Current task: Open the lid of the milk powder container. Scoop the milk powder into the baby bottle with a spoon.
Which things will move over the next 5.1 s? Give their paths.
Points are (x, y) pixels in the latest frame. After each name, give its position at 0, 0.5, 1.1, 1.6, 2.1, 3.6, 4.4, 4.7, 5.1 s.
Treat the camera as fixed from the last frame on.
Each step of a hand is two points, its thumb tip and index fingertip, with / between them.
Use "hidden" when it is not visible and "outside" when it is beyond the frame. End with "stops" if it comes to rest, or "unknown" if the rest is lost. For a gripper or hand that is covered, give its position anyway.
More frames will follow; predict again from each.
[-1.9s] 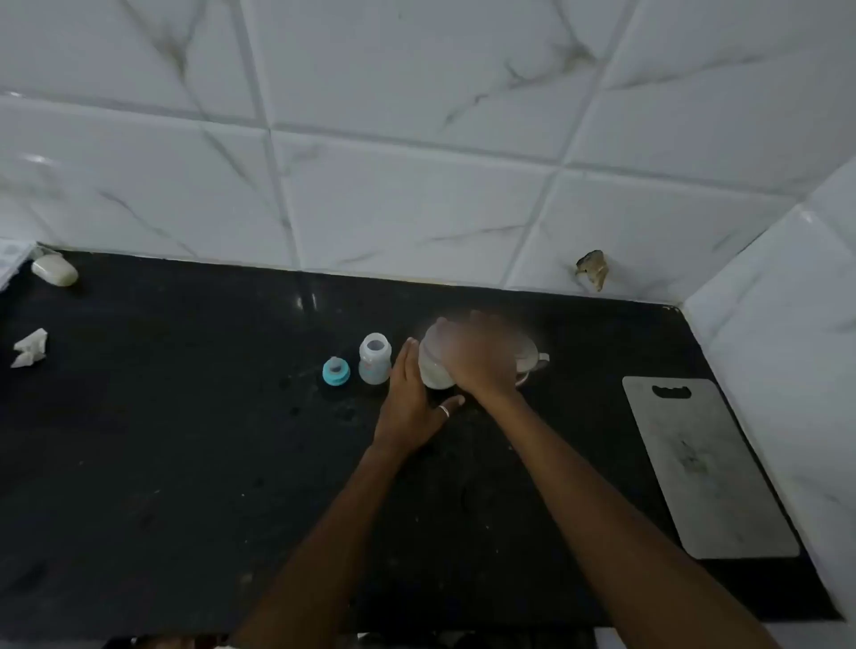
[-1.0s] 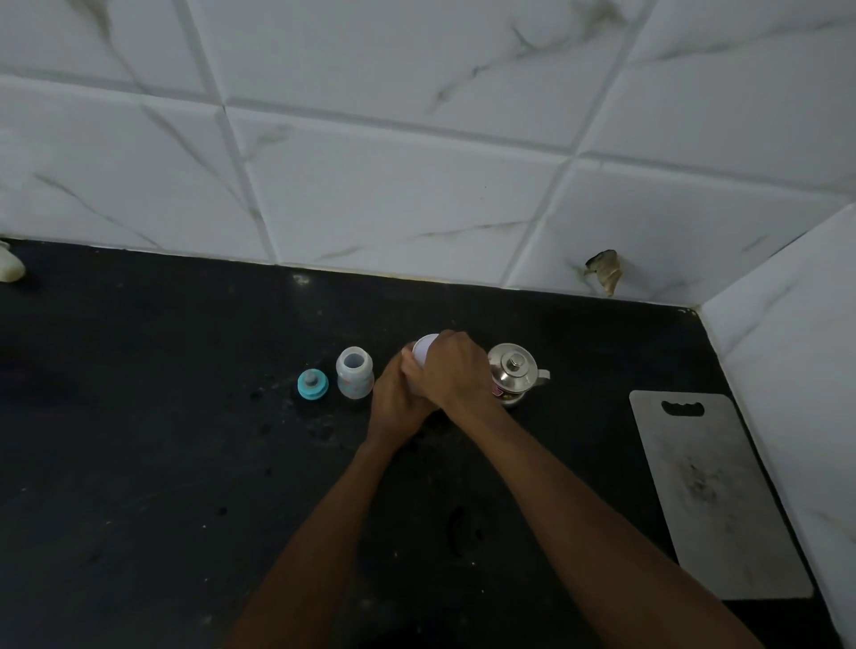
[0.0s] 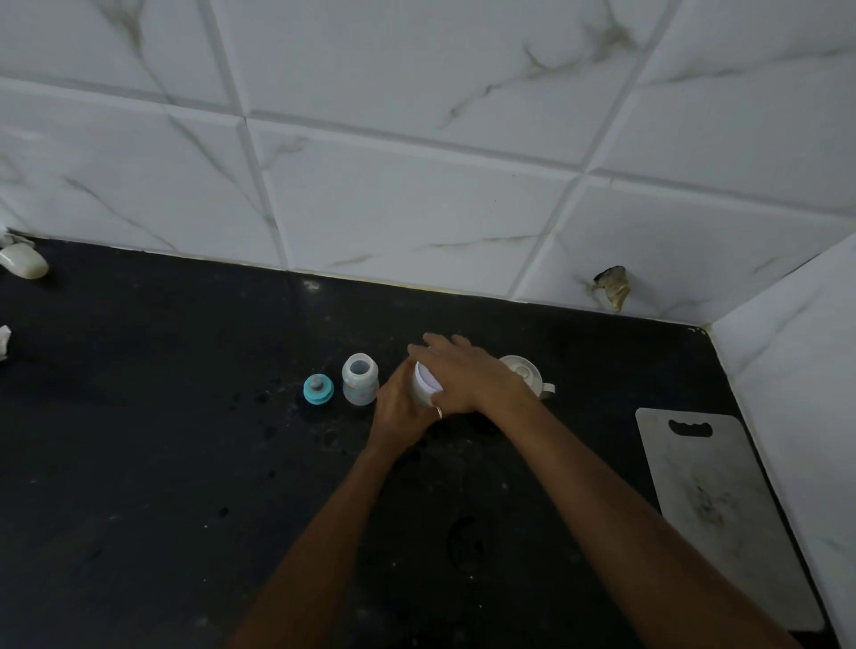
lavender round jar lid: (436, 369) (438, 362) (437, 368) (437, 364) (450, 360) (495, 473) stops
clear milk powder jar: (429, 385) (432, 383) (430, 386) (428, 385) (431, 381) (440, 377) (443, 387) (446, 392) (445, 393)
left hand: (443, 404)/(424, 363) (437, 397)/(429, 370) (444, 404)/(426, 360) (447, 402)/(428, 358) (450, 400)/(429, 356) (466, 406)/(441, 356) (462, 423)/(425, 346) stops
right hand: (431, 400)/(415, 347) (413, 363)/(442, 351) (430, 400)/(418, 344) (412, 370)/(442, 343) (437, 393)/(437, 333) (481, 391)/(485, 370) (474, 391)/(468, 372) (484, 406)/(480, 391) (477, 407)/(462, 391)

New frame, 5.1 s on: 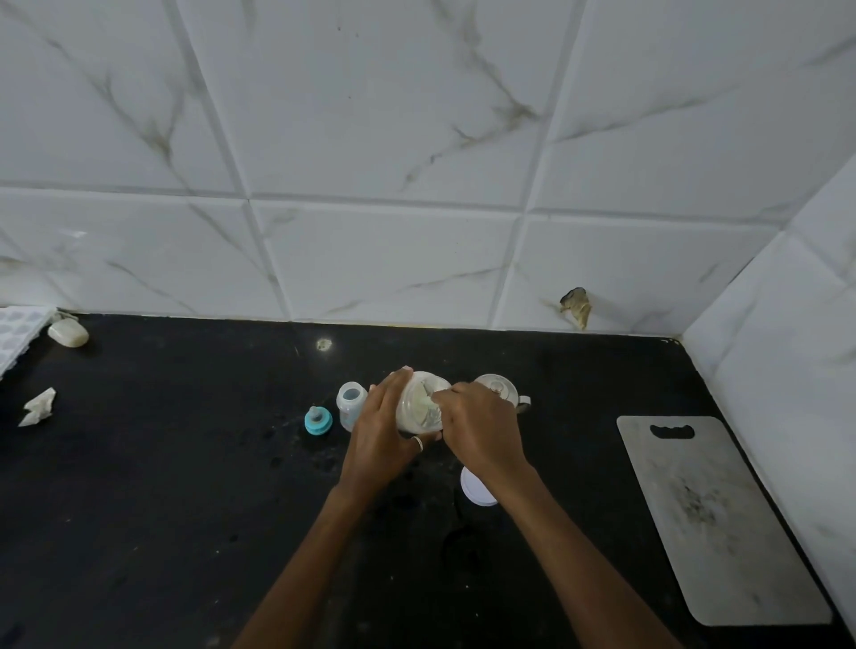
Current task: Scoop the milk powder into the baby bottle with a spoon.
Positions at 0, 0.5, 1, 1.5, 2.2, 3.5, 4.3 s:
pale green measuring scoop: (429, 397) (429, 405) (428, 409) (436, 394) (462, 376) (407, 371) (393, 353)
clear baby bottle: (352, 405) (352, 405) (352, 405) (352, 405) (352, 405) (352, 405) (349, 385)
left hand: (437, 436)/(404, 369) (428, 446)/(413, 377) (433, 441)/(411, 378) (440, 429)/(396, 374) (450, 413)/(408, 378) (371, 412)/(315, 376) (367, 396)/(351, 373)
right hand: (451, 414)/(437, 402) (446, 413)/(434, 408) (433, 420)/(426, 411) (470, 399)/(464, 391) (490, 386)/(488, 376) (432, 379)/(431, 373) (422, 362)/(417, 355)

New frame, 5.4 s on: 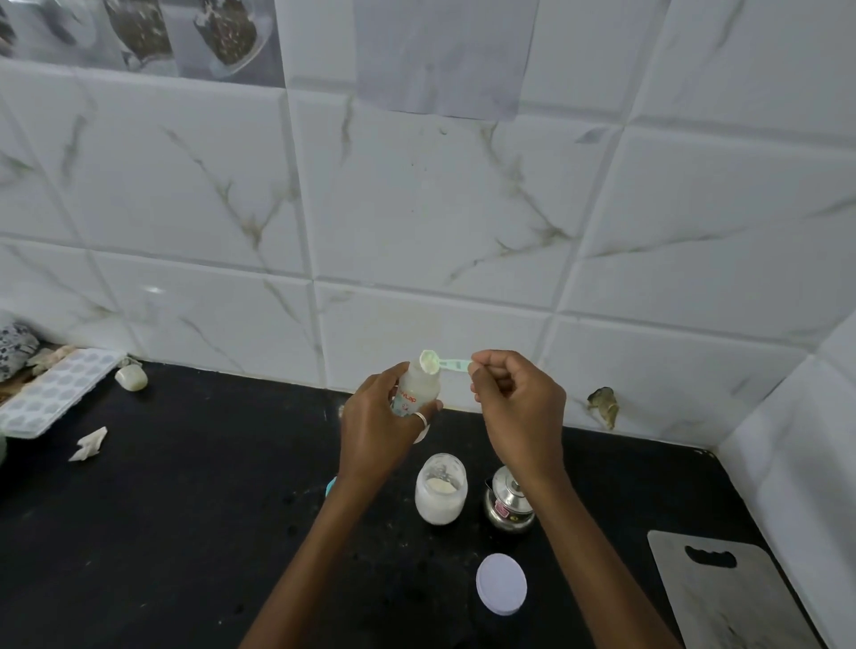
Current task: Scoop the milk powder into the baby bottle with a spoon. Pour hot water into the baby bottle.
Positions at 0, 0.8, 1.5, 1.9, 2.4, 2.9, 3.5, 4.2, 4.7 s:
pale green measuring scoop: (444, 363) (436, 373) (458, 374) (463, 443) (441, 482) stops
clear baby bottle: (416, 393) (416, 397) (413, 409) (399, 427) (389, 432) (394, 432) (454, 441) (456, 458) (445, 446)
small steel kettle: (510, 500) (510, 500) (510, 500) (510, 500) (510, 500) (510, 500) (510, 500) (532, 492) (540, 471)
left hand: (437, 401)/(408, 363) (438, 404)/(407, 365) (435, 417)/(406, 382) (422, 431)/(395, 401) (411, 441)/(388, 408) (415, 442)/(393, 409) (471, 455)/(453, 416) (475, 473)/(456, 434) (463, 460)/(444, 423)
right hand: (480, 365)/(475, 356) (467, 384)/(462, 373) (492, 391)/(492, 381) (494, 450)/(488, 442) (462, 469)/(449, 475) (455, 470)/(448, 473) (547, 459)/(550, 465) (538, 475)/(545, 510) (543, 450)/(544, 480)

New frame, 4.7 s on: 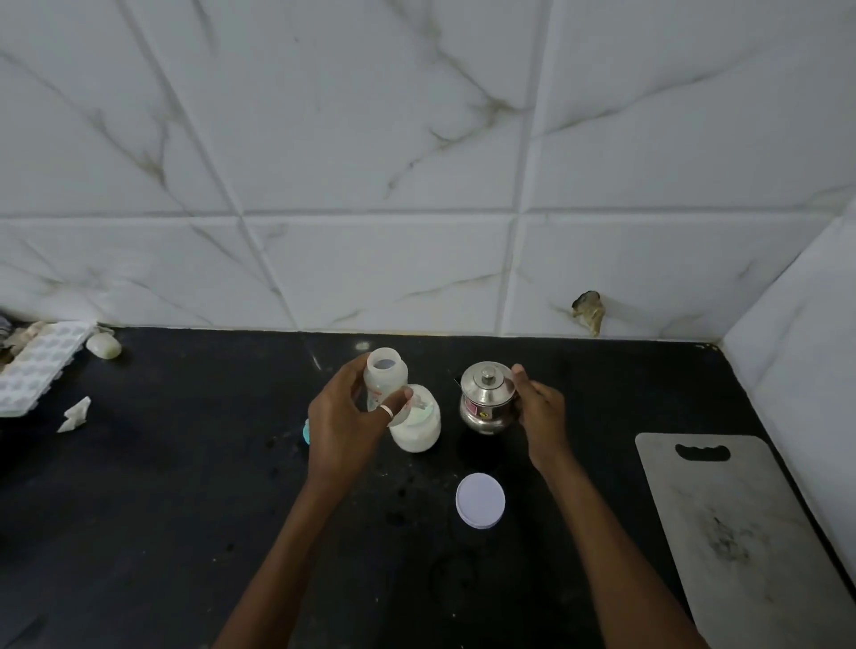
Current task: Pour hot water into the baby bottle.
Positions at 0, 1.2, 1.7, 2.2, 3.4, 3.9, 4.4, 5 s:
clear baby bottle: (387, 383) (280, 188) (269, 190) (277, 192) (279, 202) stops
small steel kettle: (488, 397) (344, 61) (306, 37) (321, 28) (306, 15) (298, 6) (304, 15) (292, 12)
left hand: (408, 395)/(382, 358) (303, 183)/(246, 123) (296, 185)/(238, 124) (305, 189)/(244, 125) (306, 197)/(249, 136) stops
right hand: (512, 370)/(512, 402) outside outside outside outside outside outside outside

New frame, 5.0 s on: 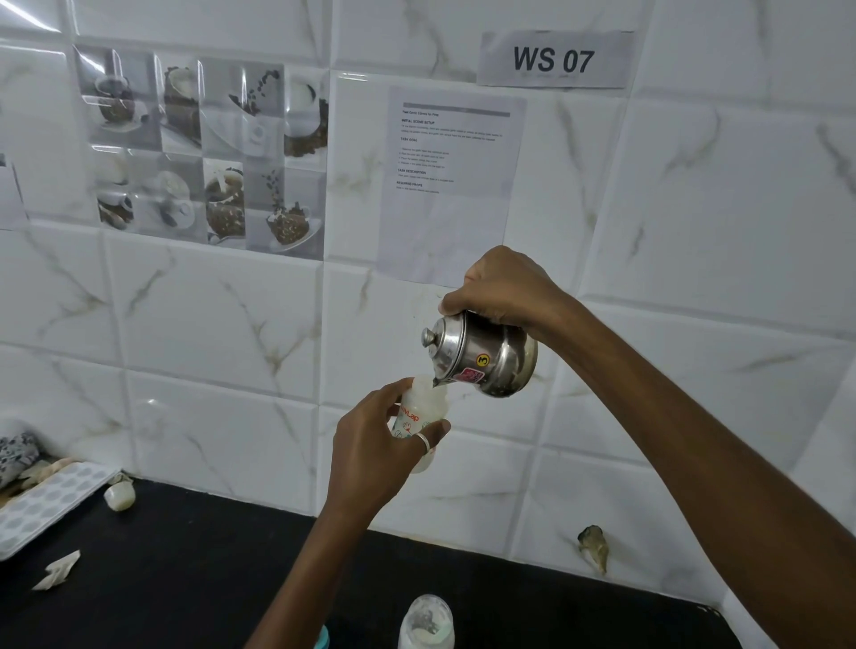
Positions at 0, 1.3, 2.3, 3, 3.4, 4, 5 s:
clear baby bottle: (421, 419) (420, 421) (419, 421) (417, 421) (419, 421) (419, 429) (445, 486)
small steel kettle: (484, 353) (482, 355) (481, 356) (480, 357) (481, 357) (490, 381) (526, 492)
left hand: (443, 422)/(412, 381) (443, 424)/(412, 382) (442, 425)/(411, 383) (442, 425)/(413, 384) (441, 426)/(414, 383) (440, 431)/(411, 389) (461, 495)/(441, 455)
right hand: (448, 310)/(474, 307) (446, 312)/(479, 308) (444, 315)/(475, 309) (446, 316)/(475, 306) (444, 314)/(476, 305) (472, 324)/(510, 330) (549, 453)/(552, 470)

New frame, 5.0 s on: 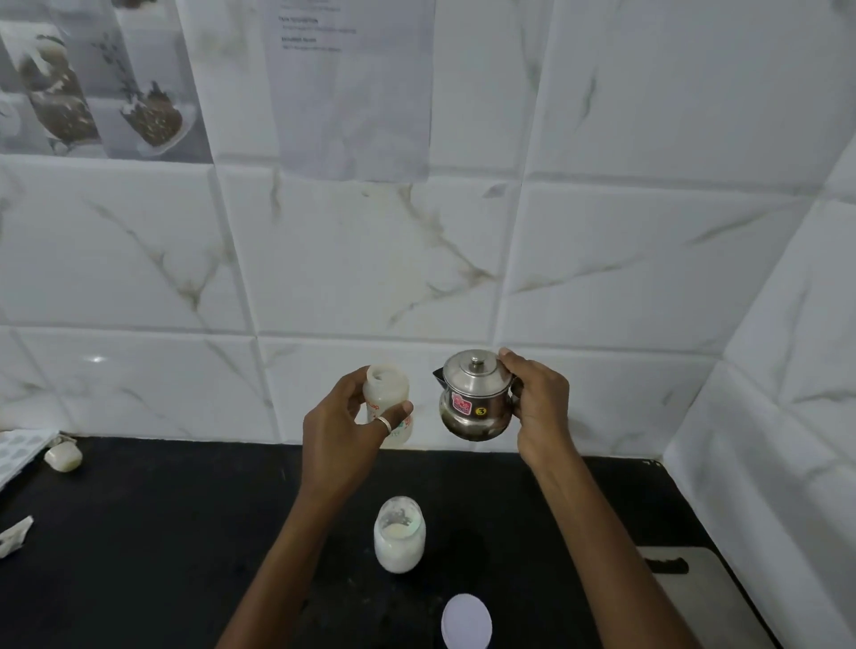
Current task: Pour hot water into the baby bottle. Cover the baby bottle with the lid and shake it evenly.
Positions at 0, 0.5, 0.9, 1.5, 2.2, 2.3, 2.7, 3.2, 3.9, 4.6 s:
clear baby bottle: (388, 403) (396, 461) (397, 478) (402, 483) (400, 491) (394, 494) (326, 491) (209, 499) (202, 508) (312, 440)
small steel kettle: (476, 395) (487, 495) (474, 521) stops
blue bottle cap with nipple: (295, 548) (295, 548) (295, 548) (295, 548) (295, 548) (295, 548) (295, 548) (295, 548) (296, 548) (340, 385)
left hand: (406, 408)/(380, 371) (410, 471)/(389, 436) (412, 490)/(387, 455) (417, 493)/(394, 457) (417, 507)/(392, 466) (411, 508)/(389, 468) (344, 504)/(321, 462) (224, 508)/(207, 472) (215, 517)/(200, 484) (325, 442)/(306, 401)
right hand: (498, 352)/(502, 369) (508, 474)/(499, 480) (491, 495)/(490, 519) (494, 504)/(495, 522) (509, 491)/(511, 507) (496, 491)/(500, 503) (404, 503)/(413, 489) (282, 541)/(303, 513) (290, 560)/(296, 529) (342, 403)/(334, 365)

